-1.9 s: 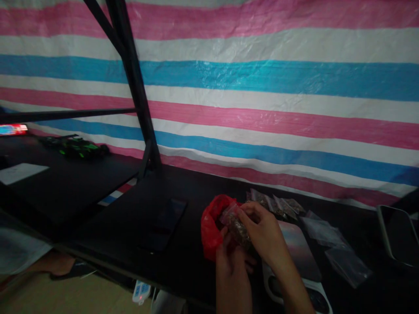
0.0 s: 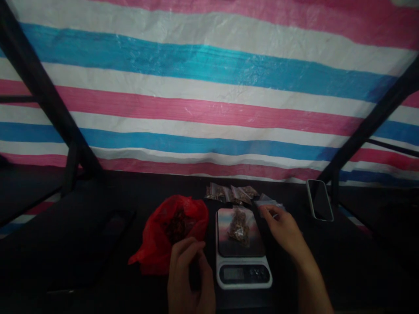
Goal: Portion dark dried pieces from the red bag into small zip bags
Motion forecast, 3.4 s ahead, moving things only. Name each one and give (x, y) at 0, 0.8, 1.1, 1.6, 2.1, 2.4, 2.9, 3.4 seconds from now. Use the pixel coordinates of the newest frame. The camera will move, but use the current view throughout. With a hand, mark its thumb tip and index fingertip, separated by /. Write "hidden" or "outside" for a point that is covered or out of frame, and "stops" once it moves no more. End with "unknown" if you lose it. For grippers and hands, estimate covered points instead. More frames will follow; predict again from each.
small clear zip bag of dark dried pieces: (239, 226) (239, 226) (235, 222) (196, 226) (184, 230) (186, 235) (191, 232) (190, 224)
left hand: (197, 252)/(203, 244) (195, 247)/(200, 241) (195, 245)/(197, 235) (183, 228)/(185, 222) (177, 234)/(177, 229) (177, 241)/(180, 236) (181, 240)/(180, 232) (178, 239)/(186, 225)
right hand: (260, 206)/(256, 211) (252, 209)/(248, 213) (247, 203)/(245, 210) (190, 204)/(192, 201) (172, 218)/(173, 216) (173, 219)/(172, 222) (179, 219)/(181, 216) (189, 210)/(192, 217)

